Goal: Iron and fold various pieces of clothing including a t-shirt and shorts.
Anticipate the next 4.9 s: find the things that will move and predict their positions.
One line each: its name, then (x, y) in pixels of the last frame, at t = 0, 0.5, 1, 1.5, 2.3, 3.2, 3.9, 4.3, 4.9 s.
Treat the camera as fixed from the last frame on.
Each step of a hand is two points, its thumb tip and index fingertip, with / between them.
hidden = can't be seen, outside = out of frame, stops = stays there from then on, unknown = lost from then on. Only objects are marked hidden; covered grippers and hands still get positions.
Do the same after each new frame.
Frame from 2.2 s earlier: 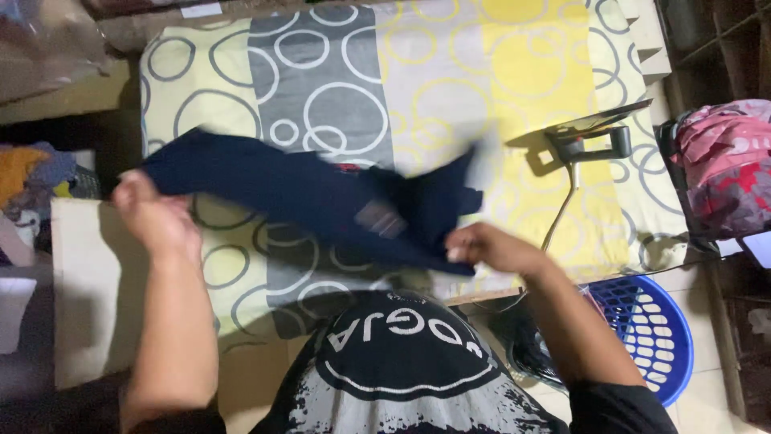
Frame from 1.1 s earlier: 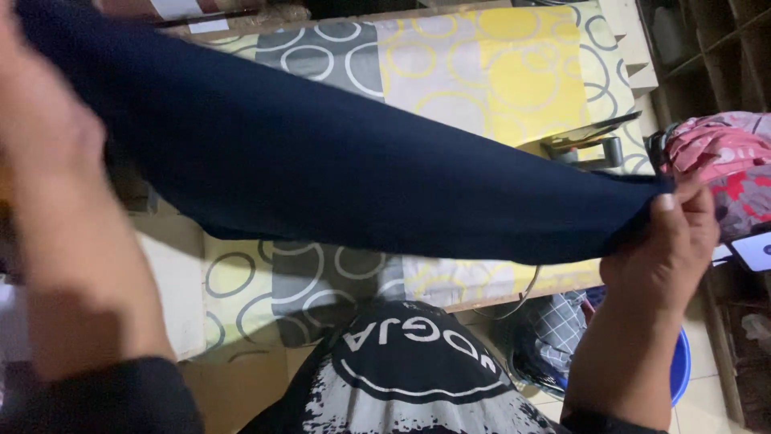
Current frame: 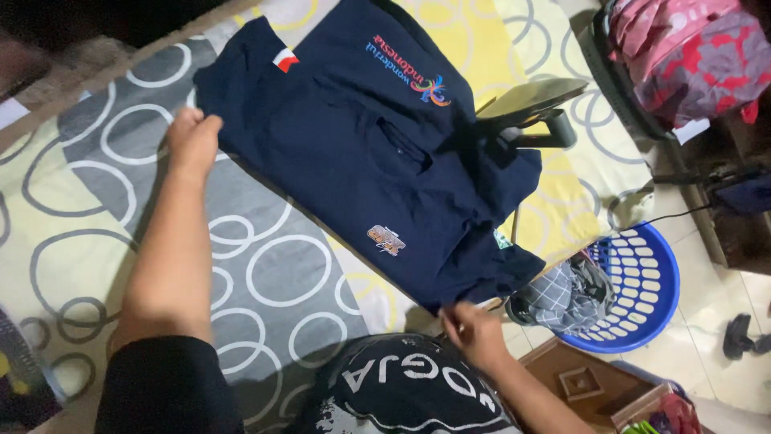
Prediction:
navy printed t-shirt: (379, 151) (394, 157) (391, 149) (332, 180) (259, 217) (286, 214) (294, 222) (298, 225) (290, 222)
left hand: (217, 119)/(206, 121) (331, 107)/(351, 76) (276, 106)/(286, 98) (138, 199)/(144, 164) (116, 296)/(72, 293) (194, 371)/(150, 351) (180, 220)/(161, 201) (107, 191)/(67, 191) (130, 277)/(108, 270)
right hand: (443, 316)/(445, 313) (479, 231)/(493, 210) (462, 291)/(471, 279) (328, 360)/(337, 348) (434, 238)/(453, 205) (455, 217)/(454, 200) (384, 22)/(389, 22) (382, 4)/(383, 12) (461, 180)/(485, 172)

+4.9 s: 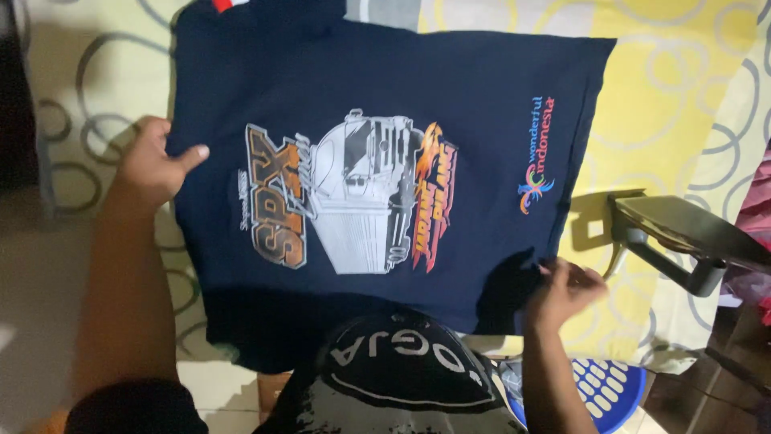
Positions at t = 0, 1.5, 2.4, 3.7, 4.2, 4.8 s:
navy printed t-shirt: (379, 187) (361, 145) (371, 158) (381, 156) stops
clothes iron: (681, 239) (207, 223) (397, 256) (520, 243) (610, 207) (618, 81)
left hand: (204, 149)/(183, 126) (218, 291)/(199, 282) (222, 289)/(214, 280) (289, 230)/(273, 196) (269, 193)/(260, 163) (267, 131)/(259, 104)
right hand: (563, 257)/(589, 264) (221, 237)/(227, 216) (391, 261)/(419, 248) (524, 252)/(548, 255) (604, 195)/(627, 212) (614, 68)/(641, 83)

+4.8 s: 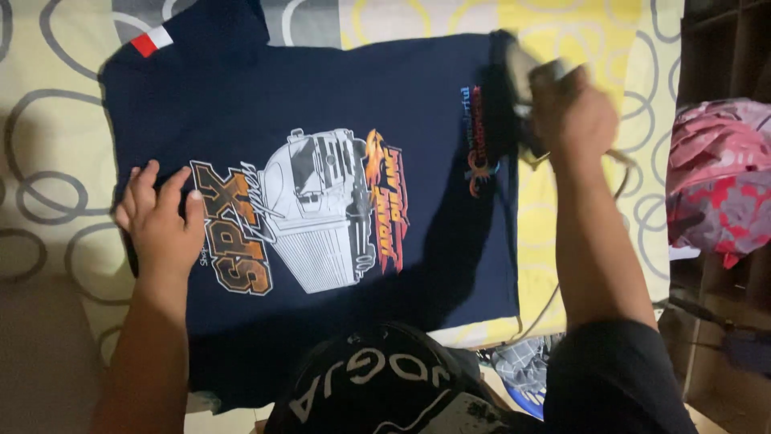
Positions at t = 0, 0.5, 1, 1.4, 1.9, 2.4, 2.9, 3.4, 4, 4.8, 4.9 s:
navy printed t-shirt: (325, 199) (325, 199) (341, 186) (353, 186) (351, 202) (353, 216) (341, 209) (367, 214) (355, 194) (345, 167) (345, 167)
clothes iron: (534, 94) (506, 30) (400, 22) (324, 54) (242, 72) (136, 141) (135, 179) (208, 249) (496, 78) (548, 155) (509, 178)
left hand: (200, 197)/(186, 171) (247, 81)/(276, 57) (230, 11)/outside outside (131, 70)/(112, 64) (150, 242)/(125, 238) (147, 290)/(127, 290) (145, 272)/(130, 275) (155, 261)/(143, 264) (264, 252)/(246, 221) (261, 252)/(242, 222)
right hand: (527, 83)/(554, 92) (497, 11)/(530, 17) (398, 32)/(428, 17) (323, 74)/(351, 36) (238, 90)/(255, 52) (139, 155)/(142, 127) (137, 194)/(126, 156) (209, 248)/(206, 230) (482, 62)/(516, 71) (548, 143)/(573, 155) (516, 177)/(544, 181)

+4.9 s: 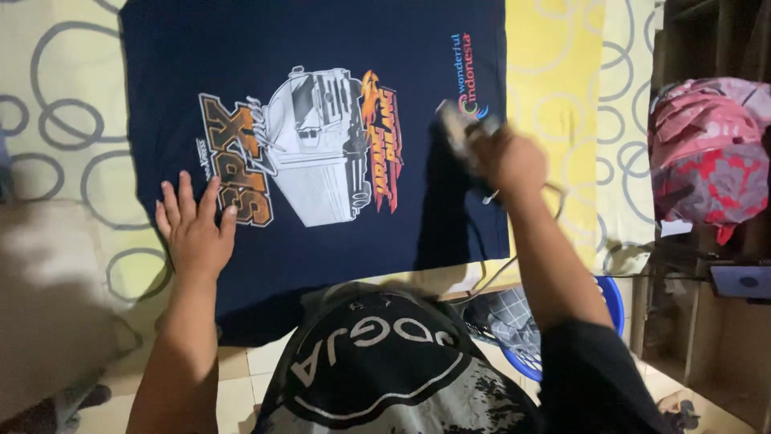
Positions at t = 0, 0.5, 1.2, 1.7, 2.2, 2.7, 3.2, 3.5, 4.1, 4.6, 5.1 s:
navy printed t-shirt: (319, 145) (319, 145) (319, 145) (261, 132) (190, 187) stops
clothes iron: (470, 141) (498, 217) (274, 249) (112, 215) (143, 288) (448, 213) (466, 207) (462, 213) (465, 214) (469, 211) (460, 211)
beige folding board: (58, 301) (58, 301) (58, 301) (58, 301) (58, 301) outside outside (155, 193) (161, 194) (143, 198) (123, 189)
left hand: (232, 209)/(214, 179) (181, 248)/(149, 229) (153, 312)/(150, 307) (189, 302)/(187, 309) (150, 331)/(148, 339) outside (36, 253)/(29, 251) (113, 212)/(90, 194) (101, 199)/(92, 193) (79, 200)/(72, 183) (50, 198)/(46, 180)
right hand: (476, 139)/(503, 144) (511, 201)/(541, 205) (320, 237)/(342, 222) (184, 202)/(188, 177) (208, 279)/(209, 256) (470, 192)/(500, 206) (492, 179)/(523, 201) (491, 187)/(520, 206) (502, 196)/(524, 211) (512, 188)/(528, 205) (498, 196)/(520, 210)

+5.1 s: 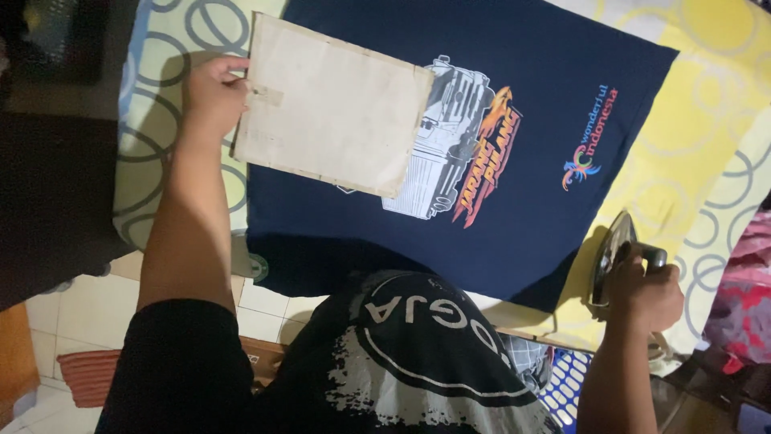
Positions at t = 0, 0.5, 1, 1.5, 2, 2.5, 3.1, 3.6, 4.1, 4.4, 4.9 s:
navy printed t-shirt: (440, 145) (440, 145) (454, 145) (465, 151) (488, 128) (497, 103) (473, 96) (454, 91) (429, 84) (415, 77) (470, 74)
clothes iron: (623, 259) (655, 273) (655, 273) (655, 273) (655, 273) (655, 273) (645, 257) (518, 202) (312, 140) (308, 141) (361, 163)
beige folding board: (334, 106) (396, 85) stops
left hand: (248, 83)/(250, 65) (231, 183)/(225, 185) (292, 290)/(274, 264) (246, 264)/(244, 266) (294, 100)/(279, 76) (298, 80)/(287, 62) (294, 65)/(284, 46) (291, 57)/(284, 40) (288, 58)/(278, 35) (284, 55)/(276, 37) (273, 68)/(275, 38)
right hand: (636, 257)/(652, 278) (525, 294)/(564, 267) (533, 295)/(533, 280) (569, 286)/(567, 273) (587, 185)/(603, 176) (614, 180)/(622, 181) (661, 289)/(684, 286) (526, 224)/(550, 221) (293, 161)/(314, 137) (299, 162)/(305, 139) (341, 188)/(363, 165)

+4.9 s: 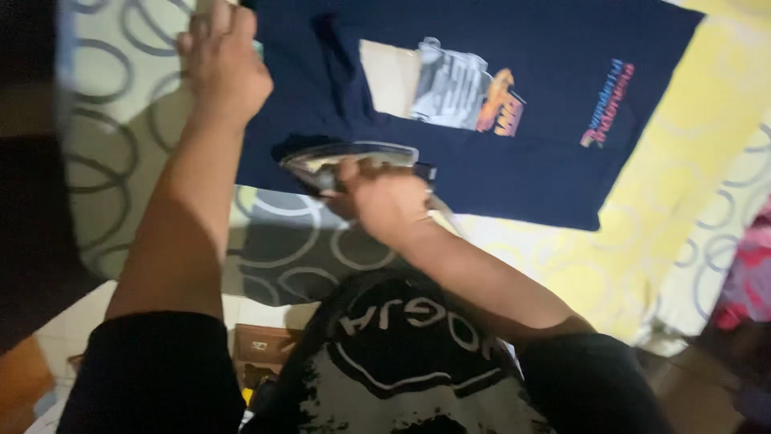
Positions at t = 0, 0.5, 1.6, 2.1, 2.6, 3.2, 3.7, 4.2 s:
navy printed t-shirt: (452, 96) (452, 96) (452, 96) (451, 57) (433, 80) (445, 74) (446, 77) (454, 63)
clothes iron: (352, 169) (586, 183) (620, 211) (620, 211) (620, 211) (620, 211) (607, 195) (577, 163)
left hand: (244, 55)/(242, 19) (233, 54)/(229, 36) (287, 63)/(293, 42) (304, 74)/(299, 8) (217, 22)/(240, 17) (256, 97)/(231, 55) (254, 97)/(253, 57) (330, 134)/(322, 105)
right hand: (332, 191)/(353, 164) (590, 188)/(614, 201) (391, 61)/(407, 25) (357, 42)/(382, 26) (327, 131)/(300, 113) (379, 157)/(363, 140) (630, 187)/(672, 179) (587, 158)/(609, 166)

